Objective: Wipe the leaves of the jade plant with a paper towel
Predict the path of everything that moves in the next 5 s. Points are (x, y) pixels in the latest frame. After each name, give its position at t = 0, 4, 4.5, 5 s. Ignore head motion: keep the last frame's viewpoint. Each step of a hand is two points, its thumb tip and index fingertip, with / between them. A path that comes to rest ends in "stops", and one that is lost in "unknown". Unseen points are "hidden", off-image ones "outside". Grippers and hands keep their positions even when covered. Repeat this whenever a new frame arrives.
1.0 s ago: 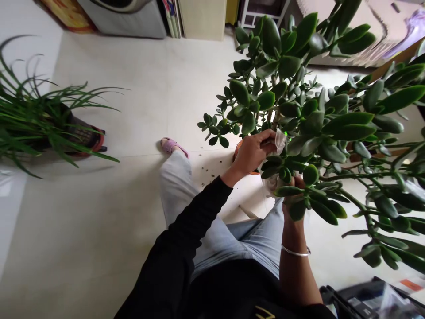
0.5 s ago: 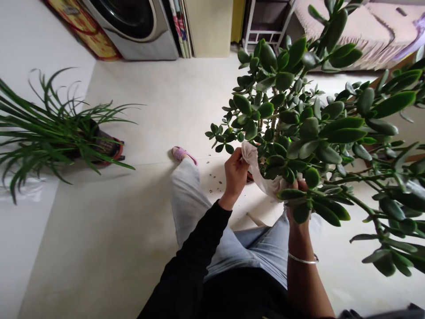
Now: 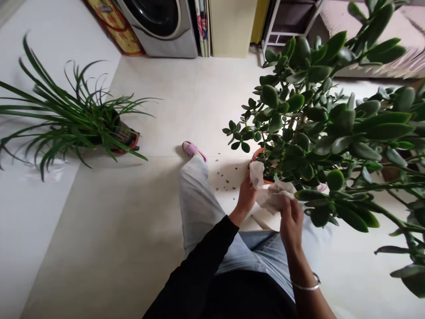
white paper towel: (272, 194) (317, 237) outside outside
left hand: (263, 180)/(262, 173) (328, 246)/(318, 206) (342, 206)/(342, 194) (391, 209)/(393, 196)
right hand: (284, 198)/(277, 194) (335, 252)/(326, 238) unknown

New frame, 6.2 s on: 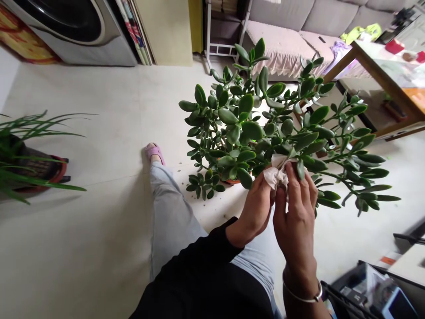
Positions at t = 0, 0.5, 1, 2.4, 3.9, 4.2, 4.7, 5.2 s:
white paper towel: (278, 174) (308, 207) (293, 190) (303, 193) (294, 189) (286, 206) (341, 194) (308, 163)
right hand: (278, 191)/(287, 164) (335, 227)/(331, 204) (302, 199)/(308, 186) (323, 182)/(333, 163) (317, 165)/(309, 163) (317, 178)/(309, 177) (396, 198)/(400, 187) (331, 140)/(321, 129)

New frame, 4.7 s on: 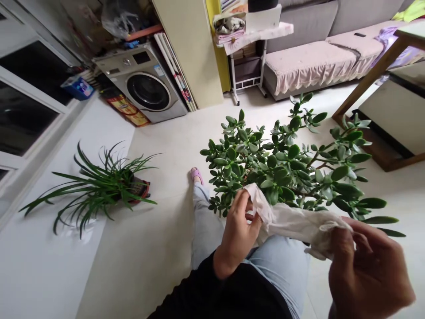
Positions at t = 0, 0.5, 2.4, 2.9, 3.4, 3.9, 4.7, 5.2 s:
white paper towel: (296, 223) (274, 196) (252, 208) (270, 213) (284, 219) (284, 220) (193, 221) (216, 227)
left hand: (262, 211)/(257, 191) (269, 187)/(266, 181) (238, 170)/(237, 156) (277, 178)/(292, 190) (284, 177)/(284, 185) (265, 174)/(278, 170) (166, 223)/(145, 201) (183, 225)/(180, 214)
right hand: (332, 231)/(344, 222) (288, 179)/(284, 169) (286, 232)/(284, 222) (271, 241)/(276, 220) (288, 230)/(293, 216) (303, 236)/(304, 221) (249, 260)/(253, 254) (275, 246)/(280, 248)

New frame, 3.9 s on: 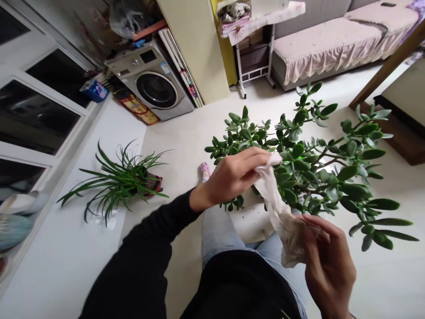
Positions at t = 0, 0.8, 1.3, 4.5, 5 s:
white paper towel: (282, 217) (197, 215) (220, 221) (259, 189) (258, 186)
left hand: (263, 172)/(277, 168) (173, 216)/(154, 196) (190, 218)/(188, 207) (258, 196)/(255, 190) unknown
right hand: (302, 233)/(303, 219) (250, 253)/(254, 247) (276, 240)/(281, 243) (250, 206)/(254, 190) (254, 198)/(259, 182)

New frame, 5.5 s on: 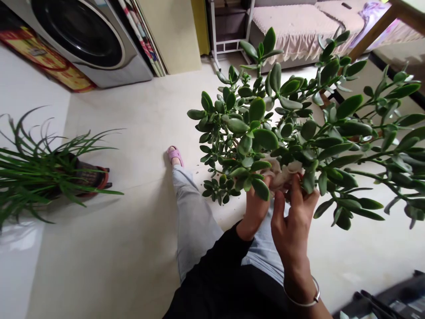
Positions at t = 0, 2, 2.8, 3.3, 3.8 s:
white paper towel: (282, 175) (278, 183) (276, 178) (277, 205) (219, 199)
left hand: (271, 180)/(273, 180) (276, 153)/(272, 151) unknown
right hand: (277, 193)/(292, 169) (271, 205)/(275, 182) (268, 206)/(274, 184) (288, 225)/(295, 209) (274, 224)/(277, 223)

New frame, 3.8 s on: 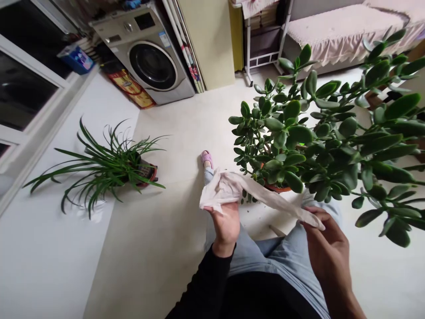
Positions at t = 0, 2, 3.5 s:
white paper towel: (252, 189) (306, 194) (296, 183)
left hand: (202, 201)/(218, 177) (272, 177)/(270, 171) (279, 173)/(279, 174)

